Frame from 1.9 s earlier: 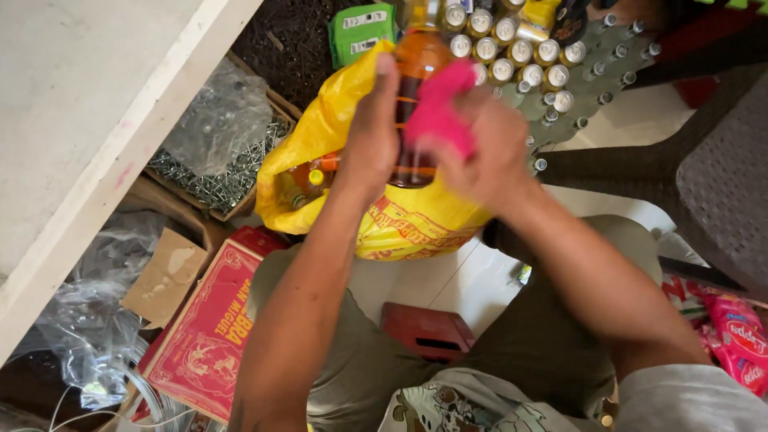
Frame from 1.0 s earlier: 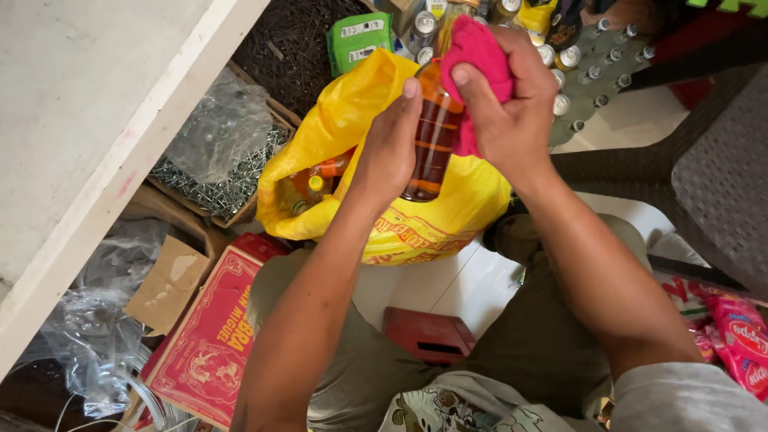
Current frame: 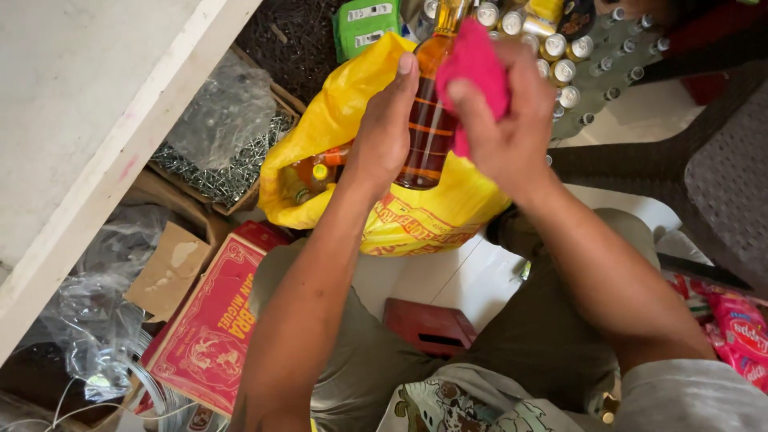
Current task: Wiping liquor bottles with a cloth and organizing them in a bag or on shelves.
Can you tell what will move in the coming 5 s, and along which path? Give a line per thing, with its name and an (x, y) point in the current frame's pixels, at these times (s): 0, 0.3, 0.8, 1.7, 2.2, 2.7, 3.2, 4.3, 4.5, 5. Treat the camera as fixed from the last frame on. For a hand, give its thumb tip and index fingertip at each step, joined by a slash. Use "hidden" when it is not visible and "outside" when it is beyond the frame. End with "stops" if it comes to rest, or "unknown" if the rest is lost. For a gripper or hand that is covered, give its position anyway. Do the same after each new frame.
Emperador Light brandy bottle: (432, 96) (417, 72) (432, 96) (422, 74) (457, 101) (480, 114) (476, 100) (462, 101) (458, 103) (442, 101)
pink cloth: (474, 74) (417, 148) (462, 85) (432, 138) (517, 53) (545, 65) (548, 41) (518, 34) (513, 34) (491, 59)
left hand: (403, 64)/(428, 115) (376, 55)/(421, 82) (408, 70)/(437, 99) (391, 57)/(421, 102) (445, 87)/(460, 114) (436, 93)/(499, 132) (446, 91)/(465, 89) (424, 72)/(468, 117) (424, 71)/(470, 117) (412, 72)/(446, 107)
right hand: (458, 87)/(476, 58) (399, 176)/(407, 153) (441, 108)/(468, 72) (416, 166)/(434, 129) (498, 61)/(517, 23) (601, 32)/(543, 10) (528, 27)/(544, 3) (509, 40)/outside (507, 41)/outside (479, 94)/(492, 26)

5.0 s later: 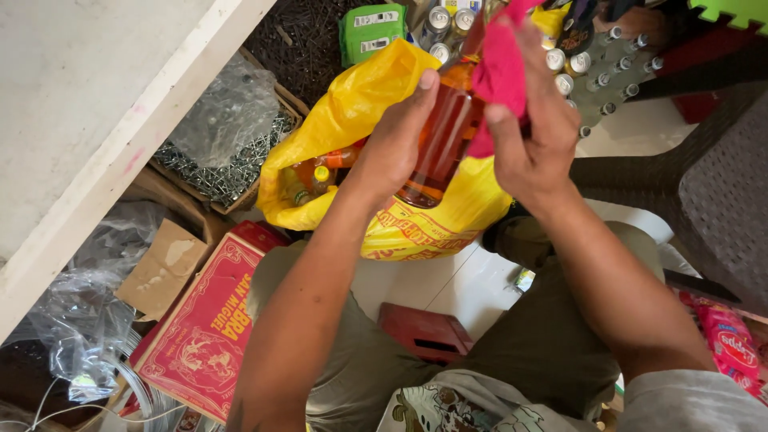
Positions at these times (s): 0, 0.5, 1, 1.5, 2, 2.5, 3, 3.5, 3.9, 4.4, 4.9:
Emperador Light brandy bottle: (452, 108) (468, 113) (478, 117) (434, 86) (447, 96) (461, 108) (453, 99) (428, 87) (446, 97) (473, 107) (487, 125)
pink cloth: (502, 70) (529, 66) (550, 64) (412, 203) (467, 128) (511, 87) (464, 133) (454, 139) (484, 119) (547, 81) (533, 82)
left hand: (426, 79)/(454, 115) (440, 86)/(455, 136) (456, 87)/(466, 135) (393, 62)/(437, 92) (416, 66)/(459, 102) (439, 81)/(462, 118) (425, 75)/(445, 122) (389, 65)/(439, 104) (417, 74)/(444, 113) (444, 85)/(461, 120) (460, 98)/(489, 107)
right hand: (488, 103)/(505, 39) (522, 72)/(524, 23) (538, 73)/(538, 42) (406, 213)/(402, 197) (454, 140)/(467, 109) (488, 83)/(512, 61) (451, 142)/(466, 110) (443, 147)/(457, 130) (465, 120)/(488, 83) (602, 40)/outside (526, 90)/(520, 49)

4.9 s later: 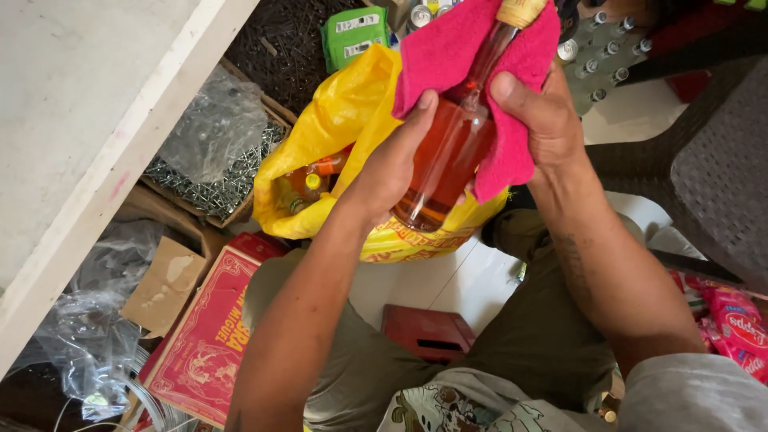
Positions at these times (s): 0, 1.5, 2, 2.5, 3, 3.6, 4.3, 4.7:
Emperador Light brandy bottle: (461, 125) (467, 125) (457, 113) (413, 100) (432, 97) (412, 94) (374, 74) (397, 83)
pink cloth: (504, 78) (527, 72) (565, 52) (459, 79) (492, 48) (445, 74) (421, 142) (428, 99)
left hand: (430, 101)/(462, 107) (434, 99)/(476, 118) (419, 92)/(456, 115) (377, 73)/(431, 116) (390, 79)/(432, 76) (388, 76)/(423, 68) (334, 61)/(393, 56) (371, 68)/(410, 54)
right hand: (496, 88)/(489, 46) (523, 44)/(510, 60) (546, 38)/(551, 58) (439, 143)/(432, 141) (469, 78)/(469, 63) (424, 130)/(431, 71) (422, 185)/(412, 127) (417, 124)/(417, 93)

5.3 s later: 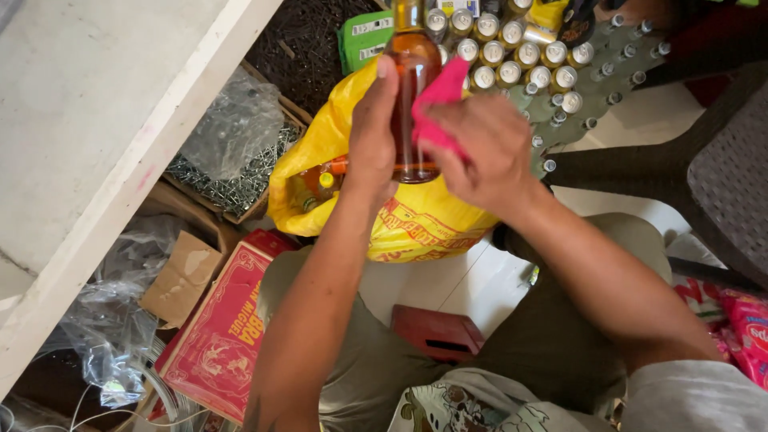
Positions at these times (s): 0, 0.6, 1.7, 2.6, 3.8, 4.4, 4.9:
Emperador Light brandy bottle: (412, 82) (408, 78) (411, 83) (456, 108) (442, 88) (449, 94) (426, 78)
pink cloth: (438, 110) (431, 125) (436, 120) (498, 80) (468, 92) (495, 80) (453, 98)
left hand: (382, 66)/(424, 78) (377, 62)/(419, 67) (384, 70)/(425, 65) (437, 96)/(466, 108) (431, 92)/(439, 74) (433, 90)/(455, 84) (414, 74)/(425, 60)
right hand: (422, 135)/(424, 116) (425, 155)/(417, 135) (423, 172)/(431, 137) (485, 92)/(499, 66) (439, 107)/(476, 38) (496, 67)/(474, 61) (433, 115)/(473, 31)

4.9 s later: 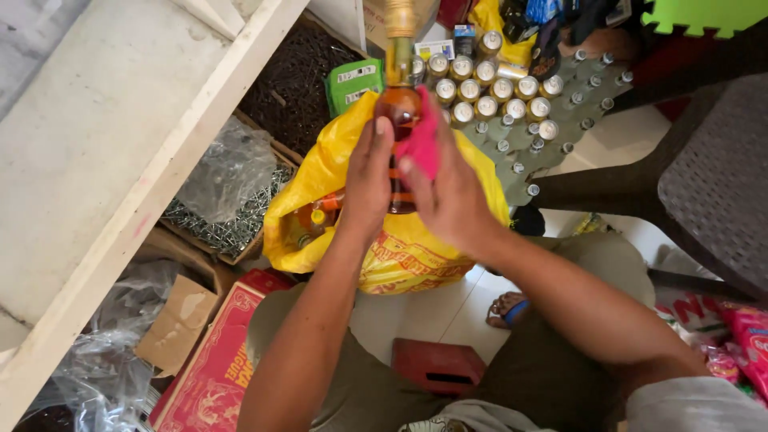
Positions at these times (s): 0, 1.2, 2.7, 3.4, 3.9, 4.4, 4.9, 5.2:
Emperador Light brandy bottle: (400, 120) (396, 114) (374, 103) (384, 105) (400, 113) (381, 103) (400, 112) (385, 102)
pink cloth: (421, 138) (429, 140) (405, 174) (415, 165) (437, 131) (411, 175) (435, 144) (414, 170)
left hand: (386, 118)/(399, 103) (384, 111)/(384, 94) (337, 94)/(387, 109) (352, 104)/(387, 106) (371, 101)/(409, 103) (344, 99)/(387, 99) (367, 90)/(406, 95) (349, 91)/(395, 97)
right hand: (405, 154)/(434, 80) (411, 150)/(423, 105) (404, 190)/(390, 124) (402, 173)/(416, 131) (425, 134)/(430, 105) (395, 194)/(407, 156) (419, 150)/(436, 120) (396, 187)/(412, 149)

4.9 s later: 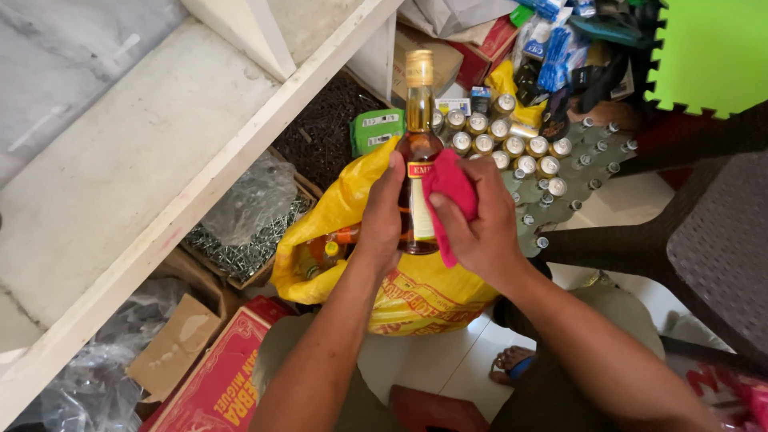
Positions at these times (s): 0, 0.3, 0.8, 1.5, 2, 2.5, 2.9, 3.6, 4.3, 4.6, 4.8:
Emperador Light brandy bottle: (420, 162) (408, 153) (413, 159) (428, 168) (447, 183) (444, 197) (442, 194) (411, 165) (407, 159) (403, 155) (397, 153)
pink cloth: (450, 192) (429, 213) (444, 192) (464, 183) (479, 171) (489, 173) (490, 173) (450, 207) (450, 207) (439, 216) (412, 228)
left hand: (395, 141)/(426, 149) (378, 141)/(416, 149) (387, 142)/(419, 151) (406, 155)/(428, 153) (438, 173)/(456, 167) (417, 175)/(453, 190) (410, 168)/(459, 201) (378, 157)/(417, 150) (377, 155)/(417, 158) (377, 156)/(409, 153) (381, 145)/(398, 140)
right hand: (435, 195)/(452, 171) (412, 227)/(429, 194) (432, 196)/(449, 177) (449, 182)/(465, 168) (456, 172)/(484, 149) (465, 168)/(484, 136) (473, 166)/(481, 147) (438, 209)/(449, 193) (438, 202)/(446, 185) (424, 223)/(444, 191) (405, 248)/(405, 215)

